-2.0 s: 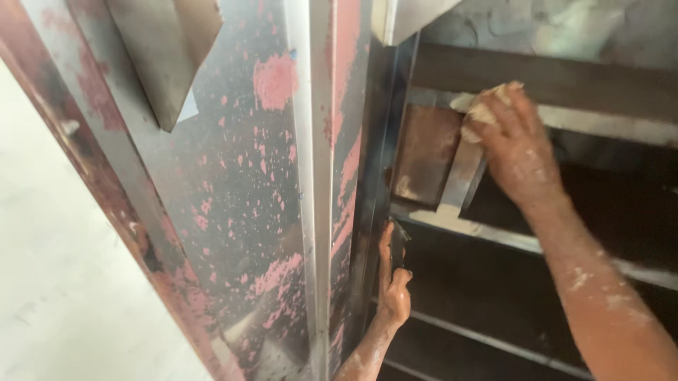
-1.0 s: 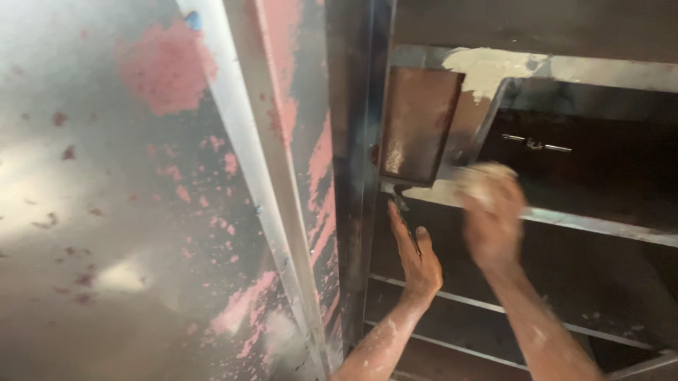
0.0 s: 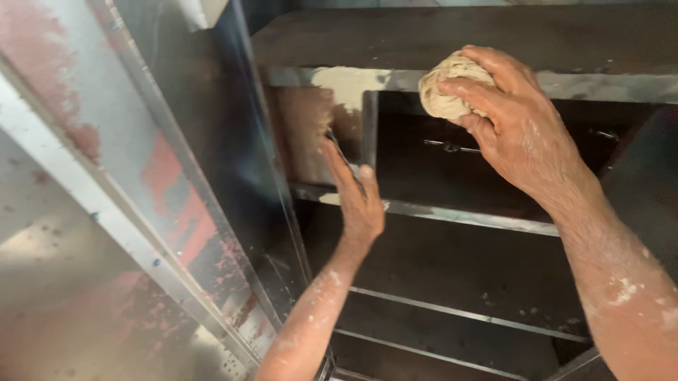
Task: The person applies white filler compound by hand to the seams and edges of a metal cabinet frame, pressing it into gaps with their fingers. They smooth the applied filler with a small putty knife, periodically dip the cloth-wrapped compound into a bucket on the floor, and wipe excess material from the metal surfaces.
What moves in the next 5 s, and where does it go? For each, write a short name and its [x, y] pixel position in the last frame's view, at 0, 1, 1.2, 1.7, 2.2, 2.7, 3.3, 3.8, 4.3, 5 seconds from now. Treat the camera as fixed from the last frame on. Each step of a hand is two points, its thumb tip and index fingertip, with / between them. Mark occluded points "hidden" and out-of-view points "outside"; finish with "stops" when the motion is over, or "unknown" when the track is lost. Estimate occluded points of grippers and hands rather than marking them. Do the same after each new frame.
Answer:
crumpled beige rag: [451, 88] [467, 143] [475, 146] [474, 143] [475, 146] [473, 144] [475, 145] [500, 139] stops
dark sandpaper piece with pale backing: [342, 155] [361, 116] [325, 69] [296, 68] [336, 83] [337, 98] [371, 77] [331, 72] [318, 70] [386, 65]
left hand: [366, 168]/[328, 144] [389, 106]/[334, 78] [380, 89]/[325, 64] [359, 86]/[307, 69] [377, 96]/[328, 74] [380, 95]/[327, 77] [422, 95]/[372, 53] [373, 112]/[354, 67] [361, 121]/[346, 76] [405, 118]/[390, 52]
right hand: [462, 123]/[449, 89] [464, 161]/[458, 145] [476, 160]/[474, 141] [475, 155]/[478, 136] [478, 156]/[481, 136] [476, 155]/[481, 137] [474, 152]/[482, 135] [499, 148]/[514, 127] [507, 146]/[525, 125] [499, 145]/[514, 127]

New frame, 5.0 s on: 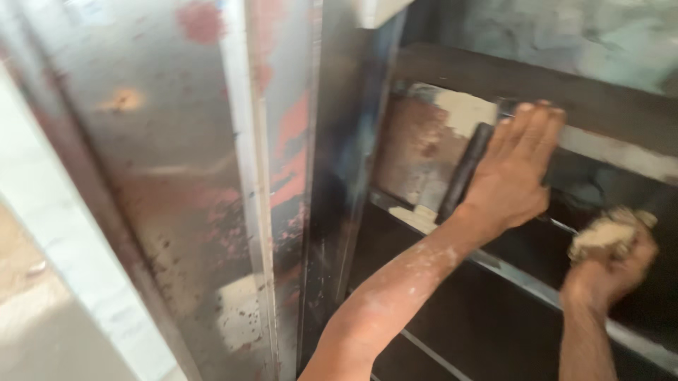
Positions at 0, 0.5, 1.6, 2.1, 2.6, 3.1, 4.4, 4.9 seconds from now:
crumpled beige rag: [610, 235] [612, 238] [630, 258] [640, 252] [631, 248] [628, 248] [551, 50] [574, 67]
dark sandpaper piece with pale backing: [515, 112] [411, 85] [454, 125] [468, 136] [498, 92] [488, 104] [466, 127] [456, 126]
left hand: [514, 167]/[524, 102] [498, 145]/[491, 107] [492, 179]/[469, 128] [517, 183]/[503, 120] [528, 158]/[519, 94] [526, 171]/[519, 100] [499, 172]/[487, 115] [494, 173]/[478, 119]
right hand: [604, 236]/[630, 223] [605, 245]/[631, 229] [643, 256]/[649, 248] [637, 246]/[669, 237] [633, 251]/[662, 236] [627, 257]/[657, 238] [556, 94]/[534, 65] [634, 28]/[581, 30]

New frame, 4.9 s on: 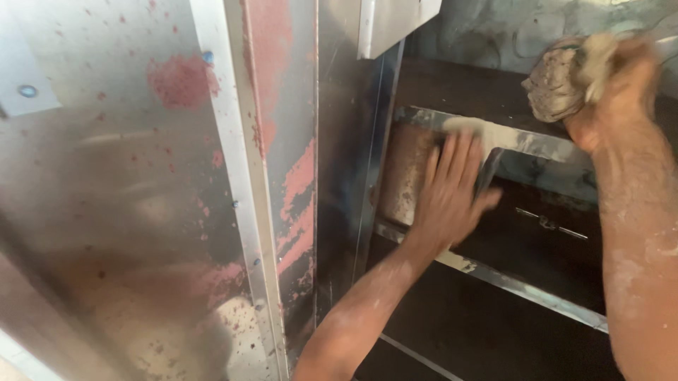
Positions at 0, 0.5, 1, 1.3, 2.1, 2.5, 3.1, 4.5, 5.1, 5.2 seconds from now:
crumpled beige rag: [564, 79] [557, 83] [553, 80] [553, 82] [558, 78] [559, 78] [556, 78] [570, 75] [586, 66] [637, 46]
dark sandpaper piece with pale backing: [452, 147] [468, 123] [484, 115] [484, 113] [444, 135] [443, 101] [467, 132] [452, 100] [416, 87] [422, 88]
left hand: [497, 192]/[474, 139] [511, 184]/[491, 126] [540, 183]/[519, 119] [537, 163]/[516, 103] [500, 163]/[474, 110] [499, 158]/[464, 109] [524, 172]/[496, 111] [499, 109]/[462, 104] [532, 168]/[519, 139] [526, 173]/[510, 139]
right hand: [621, 39]/[568, 42] [556, 68]/[579, 47] [555, 66]/[569, 51] [553, 61]/[567, 42] [560, 59]/[575, 34] [564, 58]/[579, 39] [554, 70]/[572, 48] [565, 58]/[588, 37] [587, 58]/[614, 35] [610, 62]/[642, 18]

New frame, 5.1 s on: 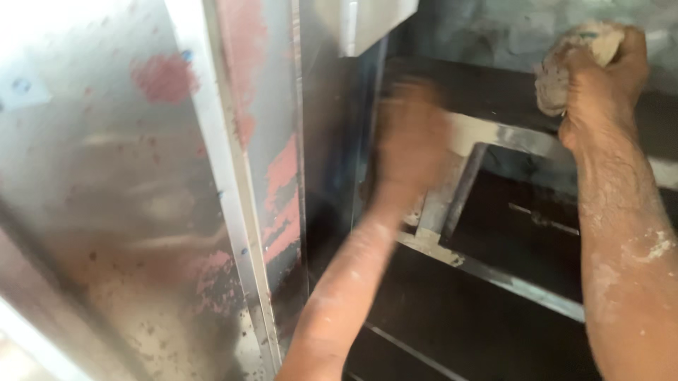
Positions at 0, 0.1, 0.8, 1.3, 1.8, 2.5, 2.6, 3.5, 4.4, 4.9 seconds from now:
crumpled beige rag: [572, 64] [620, 44] [620, 59] [618, 61] [612, 65] [634, 69] [640, 65] [425, 187] [530, 218] [537, 222]
dark sandpaper piece with pale backing: [407, 85] [413, 85] [416, 110] [509, 129] [458, 111] [500, 103] [519, 93] [375, 257] [419, 225] [404, 225]
left hand: [518, 163]/[506, 135] [513, 168]/[498, 135] [495, 144]/[473, 120] [526, 156]/[510, 126] [501, 160]/[485, 128] [547, 172]/[533, 112] [556, 170]/[544, 110] [381, 268]/[366, 238] [467, 254]/[430, 217] [440, 247]/[402, 220]
right hand: [573, 56]/[599, 33] [595, 60]/[625, 16] [599, 72]/[623, 40] [597, 61]/[631, 26] [590, 66]/[612, 35] [613, 66]/[642, 44] [614, 70]/[642, 47] [418, 219]/[409, 213] [532, 239]/[517, 225] [539, 238]/[525, 224]

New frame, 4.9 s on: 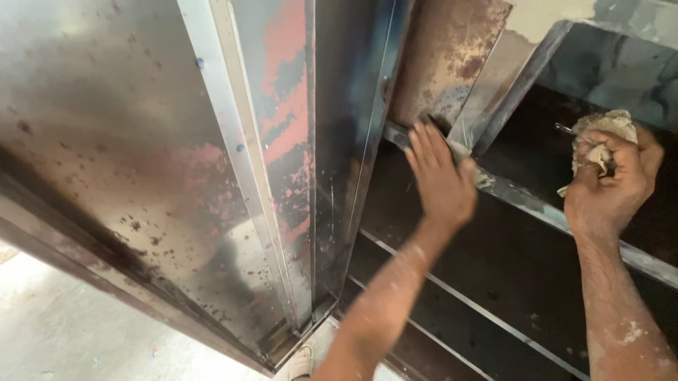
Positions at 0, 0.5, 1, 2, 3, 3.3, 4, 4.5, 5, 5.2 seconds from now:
crumpled beige rag: [602, 143] [601, 142] [601, 142] [602, 141] [616, 144] [623, 144] [604, 145] [608, 141] [607, 146] [613, 149]
dark sandpaper piece with pale backing: [434, 137] [428, 152] [419, 131] [430, 140] [427, 162] [420, 151] [453, 151] [433, 158] [469, 178] [458, 86]
left hand: [473, 165]/[432, 131] [471, 177]/[441, 137] [448, 160]/[413, 132] [465, 161]/[420, 137] [479, 203]/[460, 162] [465, 178]/[438, 140] [491, 186]/[470, 156] [444, 146]/[408, 150] [521, 189]/[476, 136] [506, 133]/[452, 97]
right hand: [597, 163]/[586, 143] [592, 154]/[588, 143] [585, 157]/[590, 140] [597, 160]/[595, 143] [604, 157]/[611, 140] [613, 159]/[618, 143] [594, 158]/[598, 143] [598, 156]/[607, 134] [597, 159]/[606, 140] [601, 153]/[616, 130]

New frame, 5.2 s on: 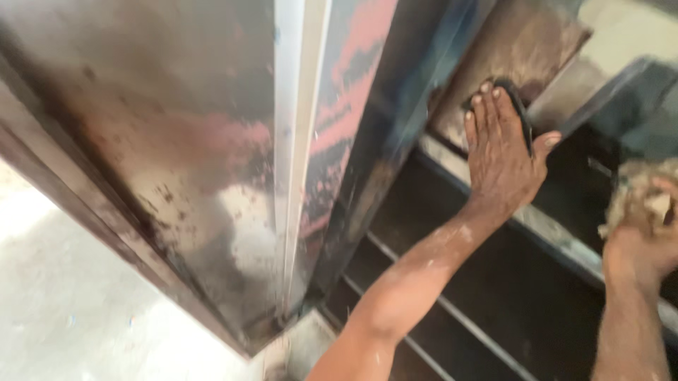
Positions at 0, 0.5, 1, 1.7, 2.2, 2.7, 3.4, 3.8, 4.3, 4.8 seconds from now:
crumpled beige rag: [644, 195] [640, 190] [640, 192] [640, 198] [645, 194] [649, 193] [649, 193] [662, 190] [475, 192] [454, 296]
dark sandpaper piece with pale backing: [502, 106] [493, 191] [505, 128] [482, 134] [462, 189] [474, 157] [455, 192] [511, 174] [403, 241] [435, 273]
left hand: [544, 161]/[494, 116] [539, 207]/[518, 150] [534, 197]/[505, 146] [509, 194]/[475, 148] [501, 206]/[473, 155] [513, 199]/[482, 146] [477, 224]/[455, 180] [518, 218]/[511, 165] [378, 225]/[405, 229] [412, 264]/[443, 281]
right hand: [631, 196]/[652, 176] [631, 197]/[644, 182] [627, 196]/[643, 181] [629, 201]/[647, 190] [637, 195]/[653, 185] [631, 204]/[643, 189] [637, 206]/[644, 187] [626, 199]/[631, 190] [450, 223]/[445, 206] [413, 283]/[439, 277]

